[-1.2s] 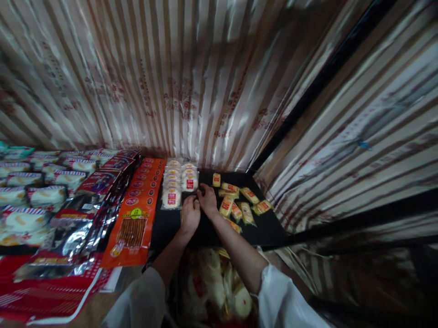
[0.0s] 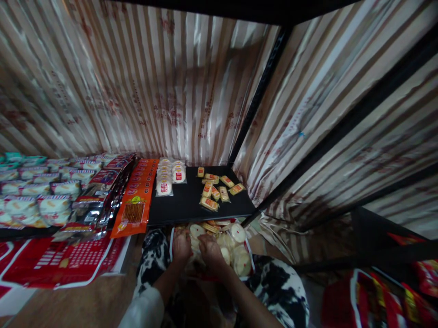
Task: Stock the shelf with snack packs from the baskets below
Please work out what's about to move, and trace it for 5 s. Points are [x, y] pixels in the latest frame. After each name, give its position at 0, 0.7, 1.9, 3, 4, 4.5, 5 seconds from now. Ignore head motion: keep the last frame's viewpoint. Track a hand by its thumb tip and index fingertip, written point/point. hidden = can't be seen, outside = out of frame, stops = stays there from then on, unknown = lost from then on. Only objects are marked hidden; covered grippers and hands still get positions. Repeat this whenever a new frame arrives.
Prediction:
white rice cracker pack with red label: hidden [199, 231] [185, 216] [181, 181] stops
right hand: [202, 243]/[196, 239] [207, 232]/[204, 228] [191, 212]/[190, 206] [186, 179]/[187, 180] [193, 204]/[189, 201] [202, 254]/[198, 251] [205, 240]/[201, 242]

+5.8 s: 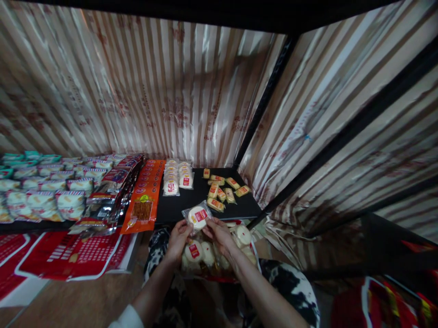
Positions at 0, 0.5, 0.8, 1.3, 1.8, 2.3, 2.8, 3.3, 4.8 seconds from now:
white rice cracker pack with red label: [198, 217] [190, 216] [188, 209] [190, 186] [186, 186] stops
white rice cracker pack with red label: hidden hidden hidden hidden hidden hidden hidden [194, 249] [189, 198]
left hand: [194, 222]/[189, 221] [188, 217]/[189, 213] [184, 206]/[185, 200] [184, 197]/[185, 189] [185, 199]/[187, 192] [185, 202]/[189, 197] [194, 263]/[194, 243] [190, 260]/[195, 248] [186, 209]/[186, 199]

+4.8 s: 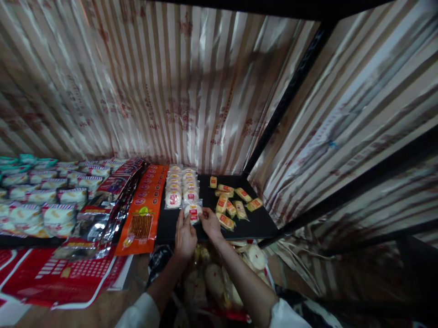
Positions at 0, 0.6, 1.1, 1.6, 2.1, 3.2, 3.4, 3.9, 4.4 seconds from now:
white rice cracker pack with red label: hidden hidden hidden hidden [195, 288] [186, 260] [182, 256] [182, 245] [186, 231]
left hand: [189, 227]/[190, 213] [189, 219]/[190, 207] [189, 221]/[192, 207] [192, 300]/[196, 277] [192, 305]/[194, 287] [182, 258]/[180, 251] [179, 252]/[178, 251] [180, 242]/[175, 242] [186, 242]/[186, 243]
right hand: [201, 214]/[199, 211] [200, 208]/[202, 201] [200, 209]/[200, 201] [209, 277]/[203, 271] [210, 292]/[203, 286] [194, 252]/[192, 250] [190, 254]/[189, 248] [187, 247]/[190, 242] [193, 243]/[194, 239]

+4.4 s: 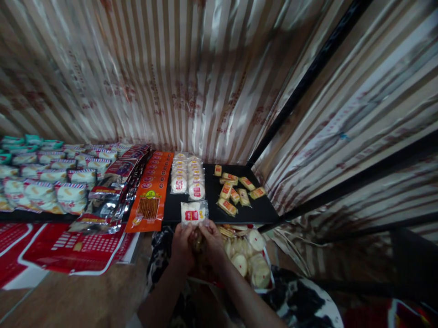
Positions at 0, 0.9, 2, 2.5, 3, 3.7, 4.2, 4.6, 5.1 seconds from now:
white rice cracker pack with red label: [194, 213] [198, 200] stops
white rice cracker pack with red label: hidden hidden hidden hidden hidden [205, 246] [190, 228] [183, 217] [179, 194]
left hand: [194, 223]/[194, 224] [196, 216]/[199, 206] [204, 239]/[209, 234] [211, 260]/[209, 259] unknown
right hand: [201, 224]/[201, 221] [205, 195]/[204, 197] [217, 238]/[211, 232] [218, 267]/[212, 257] [213, 274]/[209, 256] [211, 243]/[206, 237] [197, 222]/[197, 224] [190, 220]/[192, 218] [183, 204]/[186, 190]

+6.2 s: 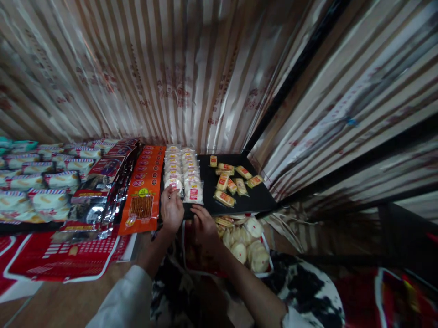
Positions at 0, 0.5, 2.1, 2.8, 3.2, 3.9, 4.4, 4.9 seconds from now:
white rice cracker pack with red label: hidden hidden [198, 243] [177, 221] [175, 204] [173, 195] stops
left hand: [178, 198]/[180, 191] [224, 255]/[226, 247] [181, 251]/[190, 240] unknown
right hand: [196, 217]/[189, 210] [245, 253]/[239, 244] [206, 245]/[207, 241] [184, 223]/[187, 221] [183, 205]/[182, 202] [180, 205]/[177, 197] [184, 214]/[178, 207] [234, 246]/[229, 239]

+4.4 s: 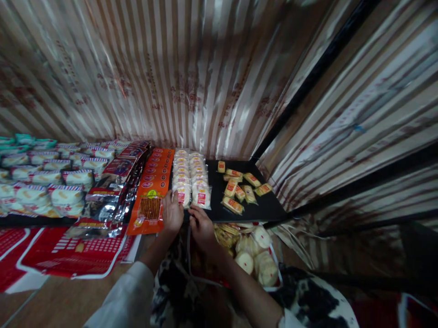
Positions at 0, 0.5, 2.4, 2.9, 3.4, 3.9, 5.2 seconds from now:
white rice cracker pack with red label: hidden hidden [195, 243] [182, 210] [181, 203] [180, 202] [181, 196]
left hand: [179, 203]/[177, 191] [217, 242]/[223, 239] [179, 244]/[180, 229] [183, 217]/[179, 202] [180, 209]/[179, 197] [182, 209]/[182, 199] [189, 210]/[189, 197]
right hand: [192, 218]/[186, 211] [242, 255]/[236, 248] [203, 255]/[206, 249] [185, 219]/[192, 217] [183, 212]/[189, 212] [196, 205]/[194, 201] [175, 167]/[178, 160]

